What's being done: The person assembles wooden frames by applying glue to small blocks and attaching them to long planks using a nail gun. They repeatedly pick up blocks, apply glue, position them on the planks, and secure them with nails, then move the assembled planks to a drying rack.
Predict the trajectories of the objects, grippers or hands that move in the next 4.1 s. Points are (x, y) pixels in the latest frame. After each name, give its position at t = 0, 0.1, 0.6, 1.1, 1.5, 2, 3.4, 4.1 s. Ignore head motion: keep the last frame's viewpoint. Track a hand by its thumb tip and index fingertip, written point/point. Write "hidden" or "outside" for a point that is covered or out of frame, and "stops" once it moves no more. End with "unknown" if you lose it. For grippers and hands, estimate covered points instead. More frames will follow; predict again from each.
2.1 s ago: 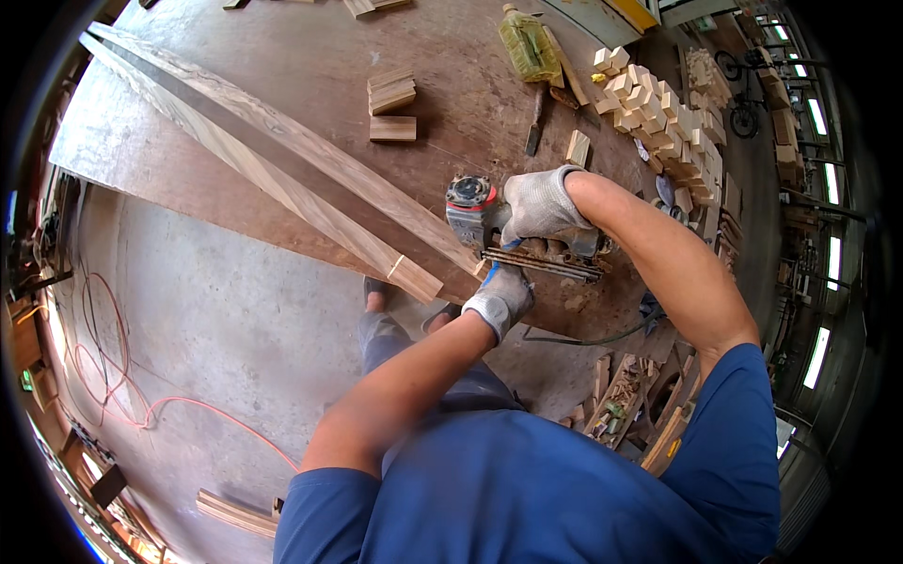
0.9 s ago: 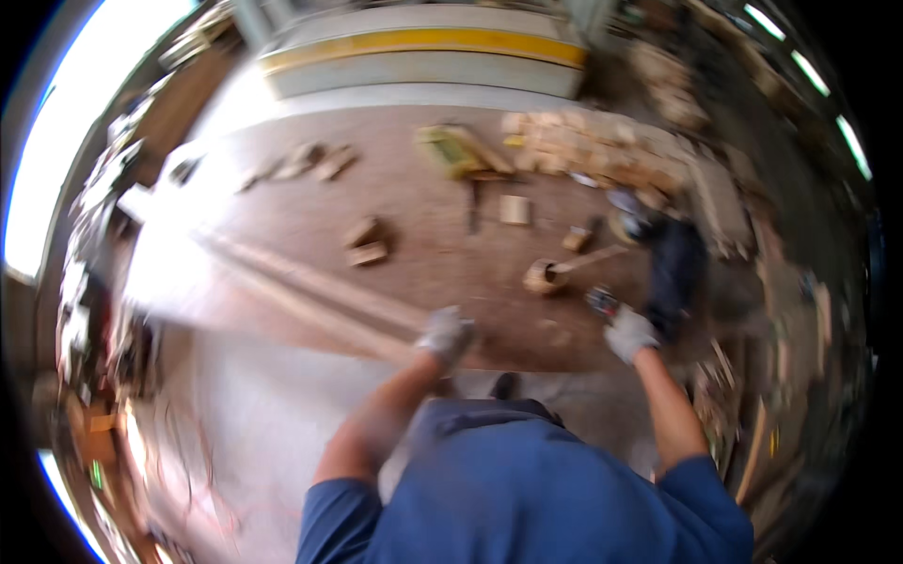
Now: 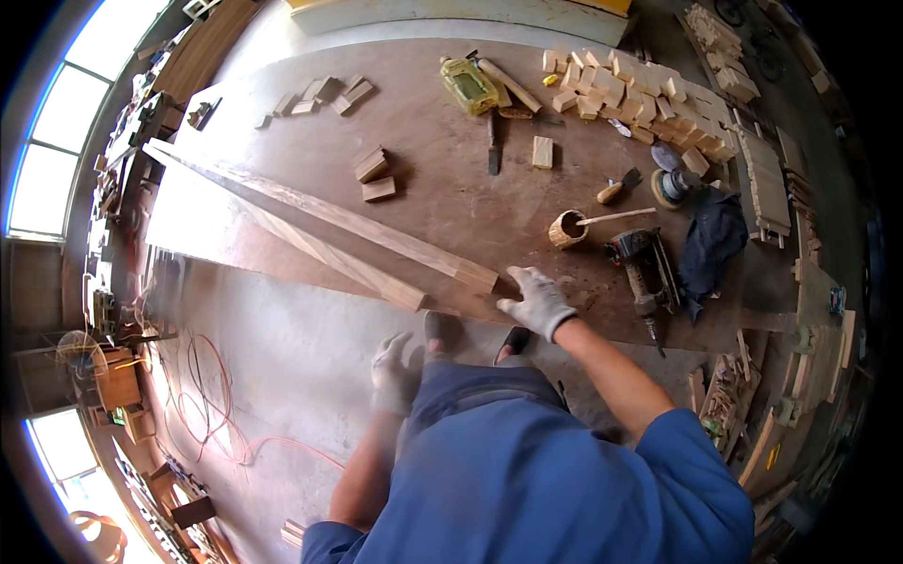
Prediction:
long wooden plank: (325, 213) (320, 208) (271, 202) (227, 178) (236, 174) (221, 171) (194, 221) (126, 211)
long wooden plank: (289, 234) (289, 234) (289, 234) (289, 234) (202, 189) (197, 183) (181, 230) (73, 271)
left hand: (419, 349)/(410, 335) (395, 366)/(386, 359) (351, 402)/(355, 401) (327, 375)/(325, 372) (292, 364)/(293, 365) (253, 301)/(257, 300) (188, 238)/(217, 223) (84, 314)/(109, 247)
right hand: (510, 299)/(517, 270) (488, 298)/(498, 266) (472, 282)/(479, 254) (331, 246)/(348, 196) (291, 235)/(300, 182) (279, 229)/(290, 181) (300, 376)/(321, 345) (223, 328)/(231, 308)

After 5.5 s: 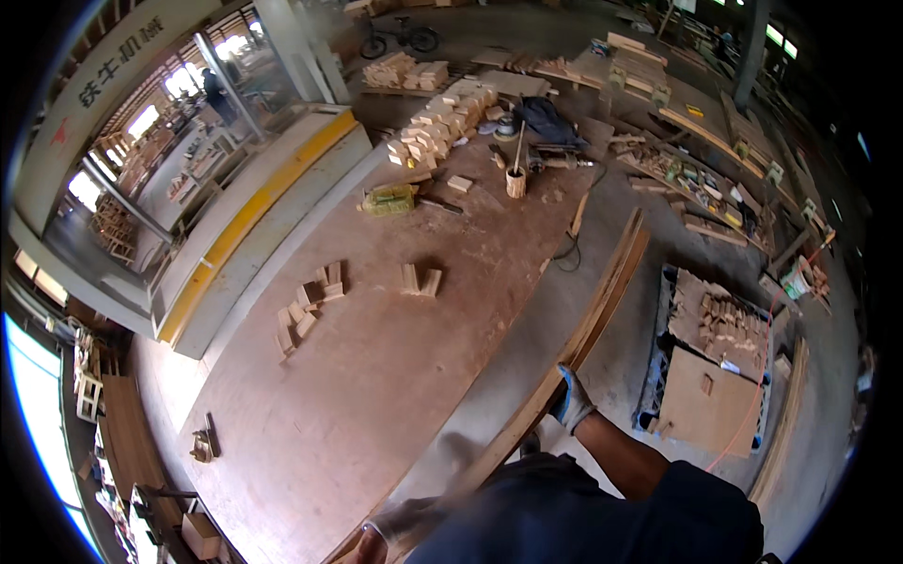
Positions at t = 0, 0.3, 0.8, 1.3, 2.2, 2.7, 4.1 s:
long wooden plank: (519, 420) (485, 427) (481, 408) (458, 405) (438, 388) (437, 388) (401, 406)
long wooden plank: (528, 427) (484, 433) (474, 414) (453, 411) (436, 397) (435, 397) (412, 412)
left hand: (444, 506)/(447, 505) (399, 481)/(405, 479) (384, 466)/(388, 463) (378, 476)/(362, 446) (357, 460)/(344, 432) (400, 435)/(378, 398) (456, 334)/(439, 323)
right hand: (563, 363)/(548, 366) (526, 368)/(518, 374) (499, 362)/(501, 368) (473, 357)/(477, 363) (453, 372)/(474, 371) (445, 384)/(469, 380) (553, 273)/(558, 253)

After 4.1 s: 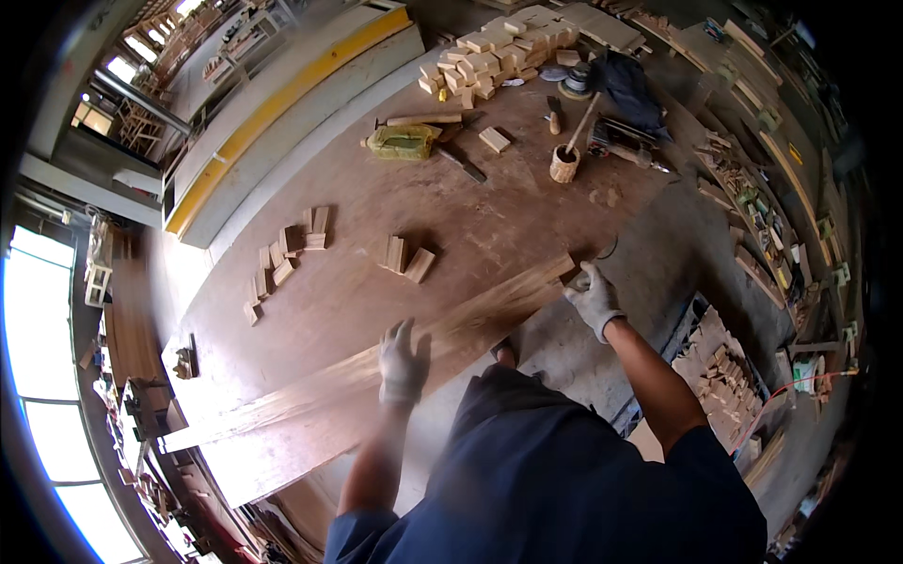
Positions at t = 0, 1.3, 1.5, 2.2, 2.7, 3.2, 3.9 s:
long wooden plank: (364, 382) (364, 382) (382, 382) (394, 366) (424, 340) stops
small wooden block: (419, 265) (554, 301) (559, 303) (554, 281) (578, 210) (571, 203) (573, 195)
left hand: (428, 336)/(412, 318) (545, 308)/(532, 301) (562, 301)/(540, 293) (541, 292)/(539, 276) (556, 218)/(569, 210) (550, 211)/(564, 203) (560, 203)/(566, 194)
right hand: (567, 293)/(585, 267) (558, 274)/(547, 251) (562, 303)/(552, 288) (575, 297)/(570, 281) (574, 141)/(575, 142) (574, 123)/(579, 133) (577, 117)/(581, 130)

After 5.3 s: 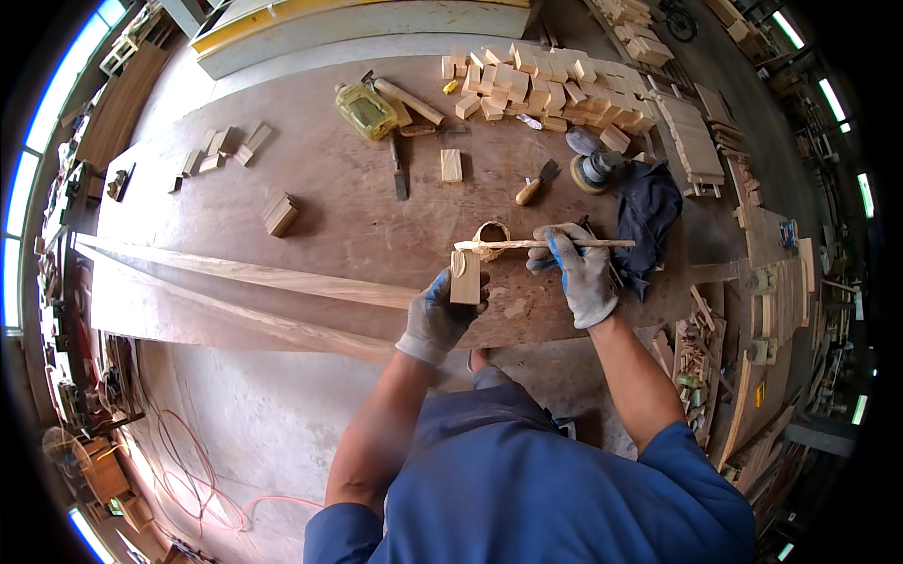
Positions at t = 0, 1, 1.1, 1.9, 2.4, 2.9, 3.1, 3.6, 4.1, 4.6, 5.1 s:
small wooden block: (464, 276) (460, 274) (459, 274) (456, 277) (450, 274) (444, 266) (448, 267) (447, 267) (444, 268) (442, 270) (393, 316)
wooden glue stick: (543, 244) (539, 292) (540, 304) (558, 255) (557, 260) (551, 294) (544, 287) (538, 309) (543, 327) (551, 286) (535, 221)
left hand: (447, 274)/(470, 265) (450, 277)/(467, 267) (443, 273)/(464, 265) (460, 284)/(468, 268) (445, 275)/(462, 264) (445, 275)/(454, 257) (428, 264)/(451, 253) (427, 266)/(451, 254) (426, 265)/(448, 254) (442, 277)/(449, 264) (374, 316)/(398, 293)
right hand: (552, 232)/(540, 234) (534, 288)/(526, 289) (535, 297)/(526, 300) (563, 244)/(550, 245) (560, 251)/(548, 250) (552, 303)/(543, 297) (541, 291)/(534, 279) (535, 312)/(527, 303) (544, 324)/(532, 317) (551, 285)/(542, 275) (520, 214)/(521, 225)

